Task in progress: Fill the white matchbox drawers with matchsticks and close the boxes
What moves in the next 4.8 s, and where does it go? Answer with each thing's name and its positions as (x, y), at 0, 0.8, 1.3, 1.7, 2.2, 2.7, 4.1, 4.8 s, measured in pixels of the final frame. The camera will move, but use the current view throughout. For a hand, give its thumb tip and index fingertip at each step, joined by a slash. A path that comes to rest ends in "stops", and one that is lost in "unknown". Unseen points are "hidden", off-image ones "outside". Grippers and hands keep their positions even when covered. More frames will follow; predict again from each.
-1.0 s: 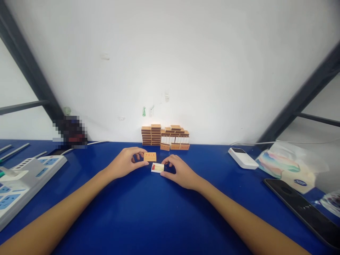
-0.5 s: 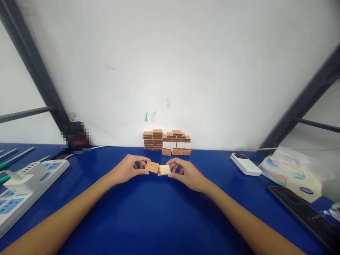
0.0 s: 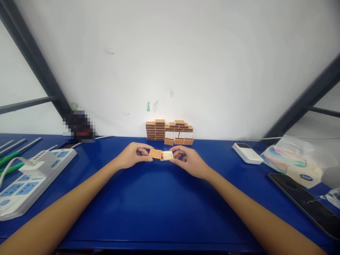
orange matchbox sleeve: (156, 154) (156, 150) (157, 149) (157, 146) (157, 145) (158, 147) (161, 146) (148, 118)
white matchbox drawer filled with matches: (167, 156) (167, 153) (167, 152) (169, 148) (169, 148) (170, 149) hidden hidden
left hand: (153, 160)/(155, 149) (154, 151)/(155, 144) (156, 148)/(156, 144) (156, 146)/(157, 141) (155, 146)/(156, 139) (157, 147)/(157, 141) (159, 147)/(158, 142) (149, 120)/(145, 117)
right hand: (171, 160)/(170, 152) (170, 157)/(171, 150) (170, 157)/(171, 150) (173, 153)/(173, 145) (172, 154)/(173, 145) (173, 154)/(174, 146) (164, 158)/(172, 140) (160, 176)/(155, 173)

